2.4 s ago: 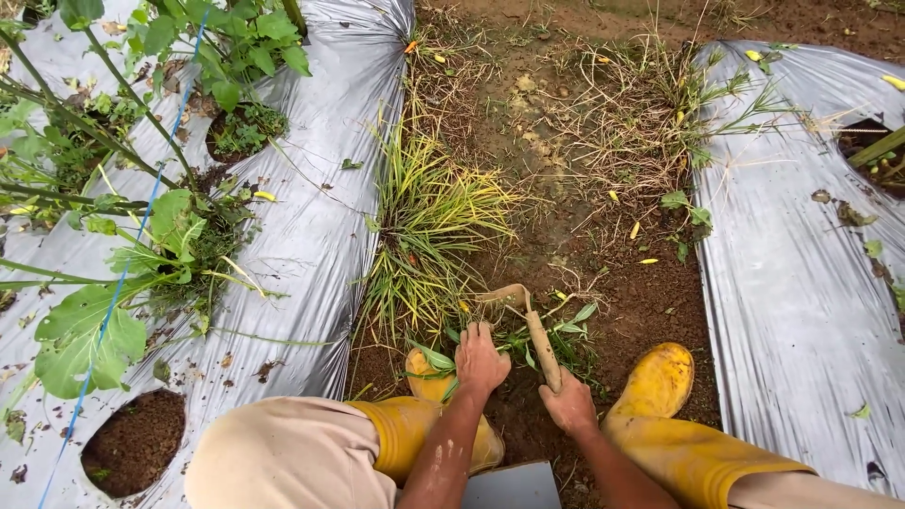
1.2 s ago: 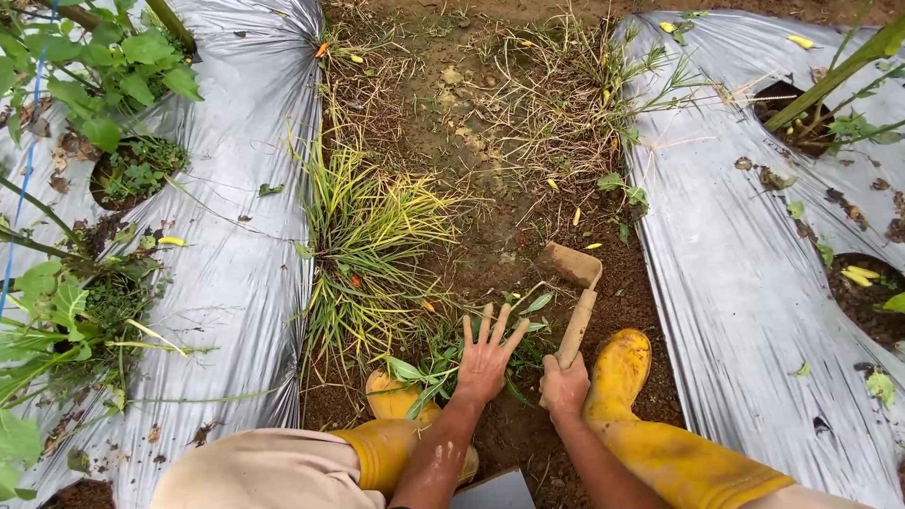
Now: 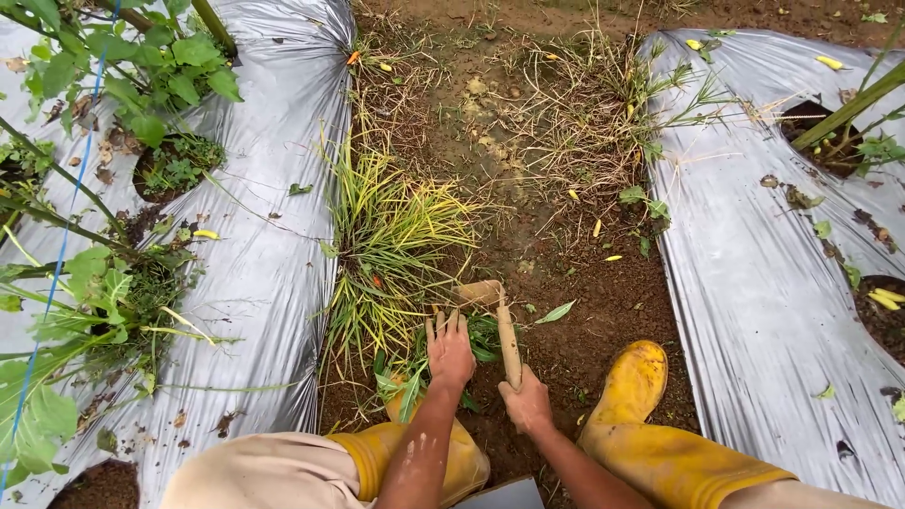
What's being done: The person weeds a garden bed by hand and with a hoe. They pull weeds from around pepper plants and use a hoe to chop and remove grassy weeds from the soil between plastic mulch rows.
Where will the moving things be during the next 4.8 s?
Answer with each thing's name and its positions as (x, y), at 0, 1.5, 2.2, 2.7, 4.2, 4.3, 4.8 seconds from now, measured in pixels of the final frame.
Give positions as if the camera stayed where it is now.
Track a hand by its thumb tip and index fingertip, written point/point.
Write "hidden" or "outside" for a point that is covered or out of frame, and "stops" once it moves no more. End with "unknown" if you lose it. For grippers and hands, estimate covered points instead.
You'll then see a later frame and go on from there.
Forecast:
small hand hoe with wooden handle: (505, 321) (510, 275) (505, 276) (513, 283) (541, 297) (524, 284) (490, 309)
left hand: (466, 352)/(462, 319) (467, 369)/(463, 327) (468, 370)/(464, 327) (466, 369)/(465, 326) (456, 369)/(468, 326) (461, 368)/(467, 325) (467, 348)/(453, 308)
right hand: (505, 387)/(512, 385) (486, 321)/(495, 324) (487, 328)/(499, 329) (495, 339)/(506, 340) (511, 352)/(519, 359) (503, 340)/(511, 343) (493, 374)/(495, 369)

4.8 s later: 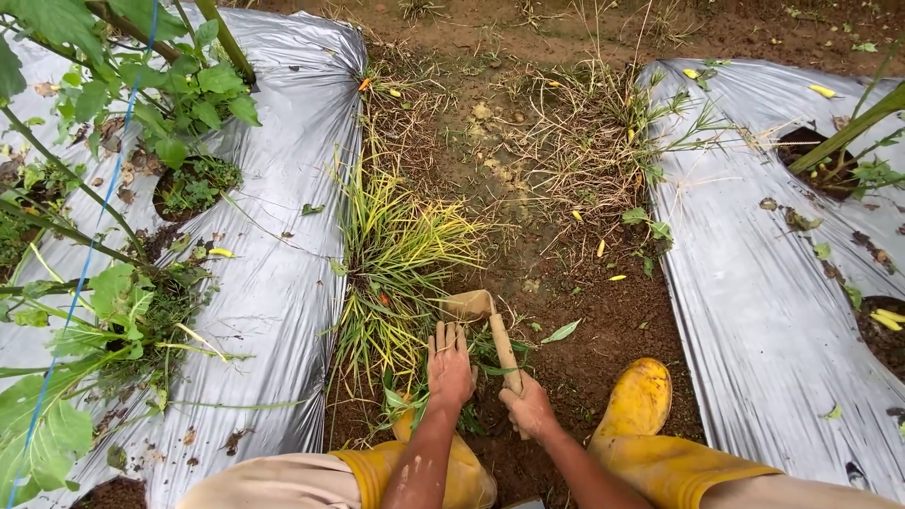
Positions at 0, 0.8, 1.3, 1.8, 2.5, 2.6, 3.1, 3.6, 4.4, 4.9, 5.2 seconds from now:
small hand hoe with wooden handle: (498, 328) (555, 273) (547, 266) (542, 246) (539, 266) (542, 268) (536, 264) (534, 281) (513, 295) (470, 320) (473, 333)
left hand: (475, 366)/(461, 327) (453, 375)/(472, 340) (455, 372)/(474, 338) (457, 376)/(474, 338) (454, 376)/(474, 339) (456, 376)/(474, 339) (453, 375)/(472, 340) (453, 377)/(475, 340) (444, 376)/(464, 344) (445, 388)/(460, 350) (465, 383)/(455, 356)
right hand: (502, 393)/(503, 388) (528, 321)/(536, 325) (522, 316)/(528, 322) (523, 297)/(532, 299) (523, 317)/(532, 321) (524, 321)/(534, 324) (521, 316)/(531, 320) (520, 336)/(527, 338) (498, 350)/(506, 350) (476, 381)/(487, 363) (483, 400)/(482, 389)

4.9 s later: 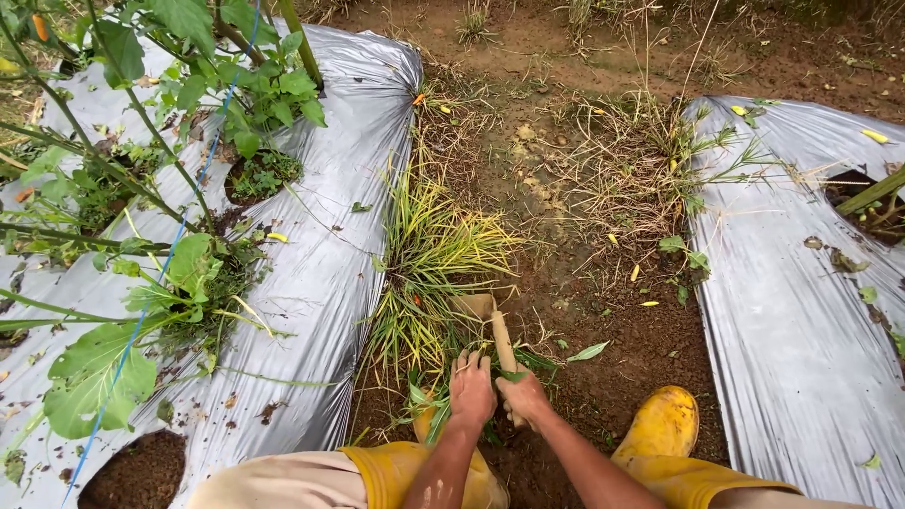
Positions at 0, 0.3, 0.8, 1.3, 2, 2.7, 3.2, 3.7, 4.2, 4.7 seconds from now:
small hand hoe with wooden handle: (499, 325) (501, 338) (485, 333) (498, 331) (506, 349) (504, 336) (494, 329) (495, 321) stops
bunch of green leafy weeds: (478, 387) (479, 390) (472, 388) (478, 386) (497, 380) stops
yellow-green grass clump: (423, 288) (423, 288) (423, 288) (423, 288) (423, 288) (423, 288) (423, 288) (423, 288) (431, 299) (406, 308)
left hand: (468, 389)/(485, 355) (489, 385)/(481, 358) (470, 374)/(447, 355) (475, 379)/(452, 364) (494, 382)/(494, 361) (492, 377)/(477, 352) (465, 332)/(469, 327) (484, 282)/(486, 265) (429, 291)/(433, 248) (413, 288)/(405, 260)
right hand: (500, 384)/(512, 369) (505, 404)/(505, 394) (483, 391)/(490, 377) (490, 393)/(494, 391) (521, 415)/(524, 407) (505, 399)/(511, 394) (476, 381)/(481, 383) (476, 373)/(482, 377) (482, 371)/(484, 373) (482, 371)/(485, 367)

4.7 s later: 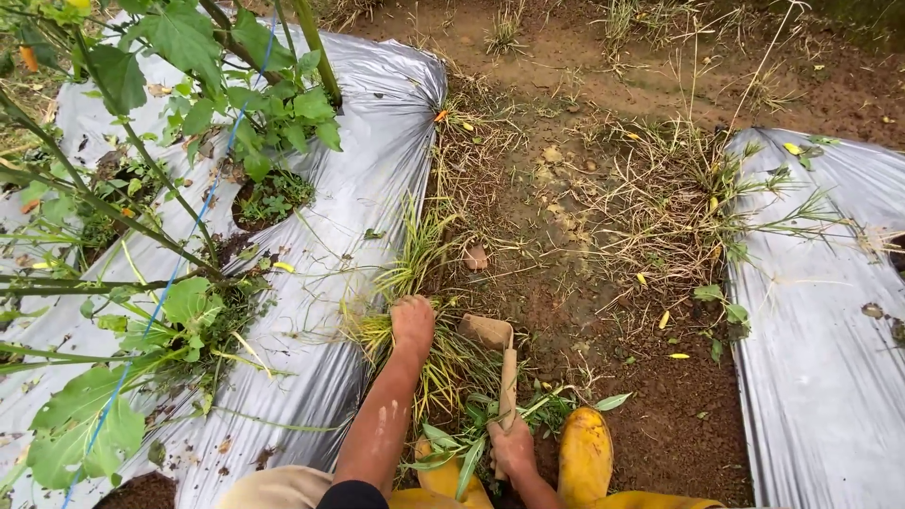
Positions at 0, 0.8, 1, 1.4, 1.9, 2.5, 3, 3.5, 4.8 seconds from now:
small hand hoe with wooden handle: (509, 363) (484, 306) (517, 305) (475, 316) (535, 277) (462, 325) (515, 292) (453, 323) (465, 314)
left hand: (423, 327)/(416, 296) (423, 364)/(418, 348) (423, 374)/(418, 365) (422, 373)/(418, 365) (421, 371)/(420, 368) (419, 371)/(416, 365) (417, 368)/(415, 371) (415, 373)/(414, 374) (412, 379)/(412, 376)
right hand: (492, 425)/(495, 418) (492, 370)/(505, 361) (504, 364)/(518, 361) (458, 373)/(463, 376) (495, 320)/(497, 322) (438, 375)/(445, 383) (475, 337)/(481, 339) (438, 379)/(443, 383) (447, 365)/(455, 367)

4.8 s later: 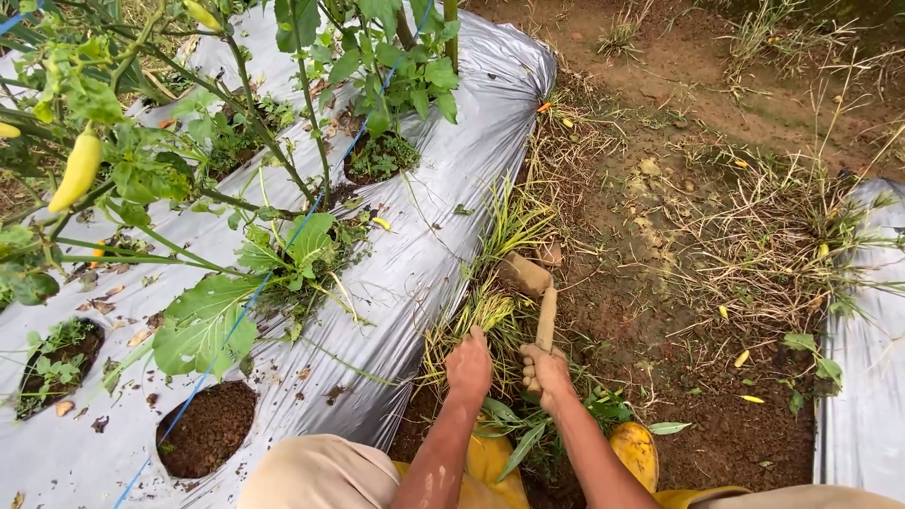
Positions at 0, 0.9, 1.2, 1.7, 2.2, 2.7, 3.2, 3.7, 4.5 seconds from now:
small hand hoe with wooden handle: (547, 304) (534, 322) (535, 318) (532, 314) (593, 301) (543, 297) (562, 311) (586, 311) (581, 347)
left hand: (479, 354)/(480, 352) (476, 358)/(475, 351) (477, 359)/(477, 353) (479, 352)/(473, 353) (473, 356)/(473, 353) (478, 355)/(478, 357) (479, 352)/(476, 354) (482, 358)/(480, 355) (520, 341)/(493, 340)
right hand: (520, 349)/(527, 353) (502, 374)/(511, 379) (502, 366)/(510, 371) (494, 354)/(498, 361) (539, 327)/(543, 334) (522, 356)/(528, 357) (534, 363)/(537, 365) (551, 359)/(556, 359) (537, 393)/(540, 393)

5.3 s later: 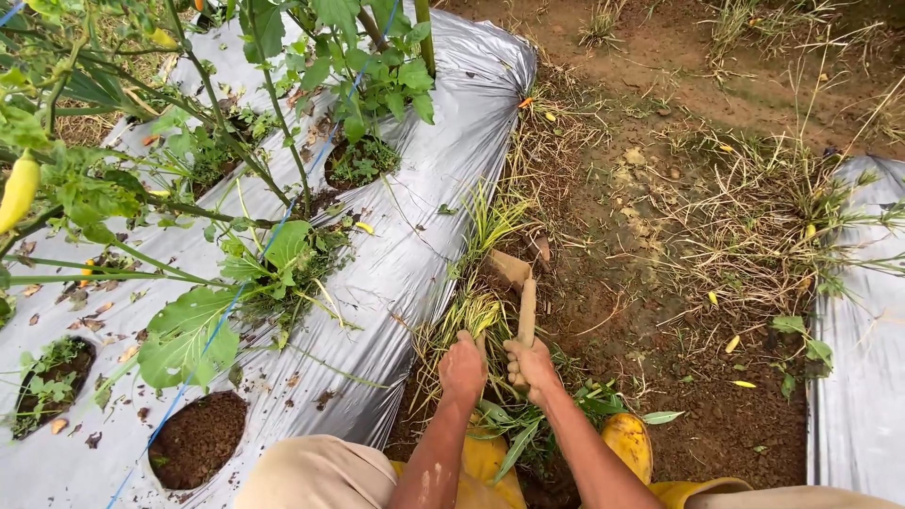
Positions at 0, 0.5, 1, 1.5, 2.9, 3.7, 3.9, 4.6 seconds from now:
small hand hoe with wooden handle: (527, 296) (515, 298) (527, 296) (512, 302) (512, 315) (510, 322) (519, 334) (522, 335)
yellow-green grass clump: (471, 324) (470, 325) (469, 324) (469, 326) (470, 335) (472, 335) (475, 346) (486, 333)
left hand: (481, 339)/(473, 352) (474, 353)/(471, 356) (471, 358)/(470, 354) (468, 364)/(469, 358) (476, 370)/(473, 369) (479, 373)/(476, 371) (490, 382)/(486, 381) (489, 365)/(473, 357)
right hand: (505, 347)/(509, 348) (492, 343)/(500, 345) (505, 346)/(506, 349) (496, 357)/(498, 358) (497, 373)/(497, 374) (500, 380)/(502, 382) (508, 399)/(510, 399) (510, 399)/(515, 395)

